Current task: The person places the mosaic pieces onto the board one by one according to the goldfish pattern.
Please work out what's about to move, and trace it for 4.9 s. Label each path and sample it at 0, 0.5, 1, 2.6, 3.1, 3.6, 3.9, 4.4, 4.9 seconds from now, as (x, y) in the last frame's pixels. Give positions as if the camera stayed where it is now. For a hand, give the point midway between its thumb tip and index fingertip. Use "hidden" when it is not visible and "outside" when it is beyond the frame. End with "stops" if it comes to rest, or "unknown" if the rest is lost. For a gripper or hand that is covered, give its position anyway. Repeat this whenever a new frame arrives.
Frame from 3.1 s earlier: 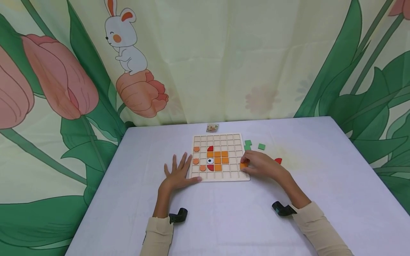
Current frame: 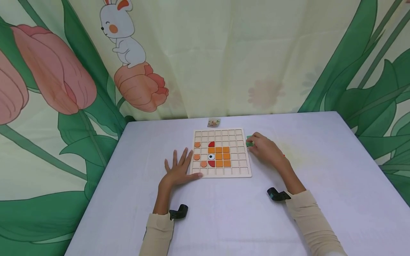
green square tile: (249, 144) (250, 144) (250, 147) (240, 141) (234, 139) stops
right hand: (250, 146) (253, 146) (254, 148) (244, 142) (237, 140) (236, 138) (235, 138) (235, 139) (244, 137)

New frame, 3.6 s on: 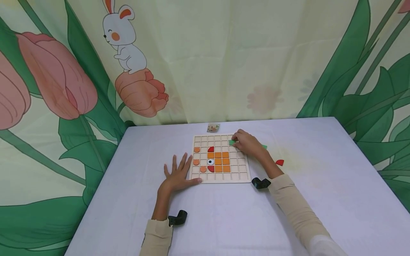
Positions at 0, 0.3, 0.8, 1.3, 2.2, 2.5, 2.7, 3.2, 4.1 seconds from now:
green square tile: (249, 143) (249, 143) (249, 143) (249, 143) (249, 143) (249, 144) (249, 144) (248, 143) (234, 147)
right hand: (235, 143) (234, 143) (235, 143) (243, 142) (255, 144) (253, 145) (253, 145) (251, 144) (237, 148)

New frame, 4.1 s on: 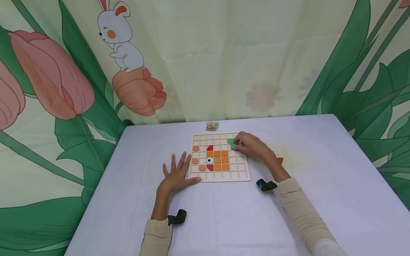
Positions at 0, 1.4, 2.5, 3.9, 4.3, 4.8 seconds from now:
green square tile: hidden hidden (263, 144) (249, 145) (241, 146) (238, 147)
right hand: (236, 147) (238, 146) (260, 147) (251, 146) (243, 147) (240, 147)

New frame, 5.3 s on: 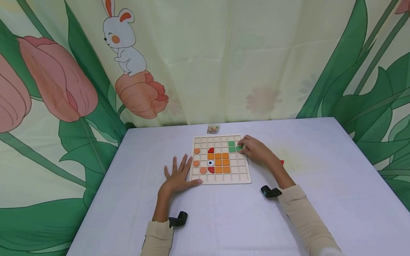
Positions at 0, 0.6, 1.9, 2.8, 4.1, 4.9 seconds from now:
red quarter-circle tile: (282, 162) hidden (279, 163) (271, 163) (268, 164) (257, 164)
right hand: (241, 150) (253, 153) (280, 165) (274, 165) (268, 167) (257, 167)

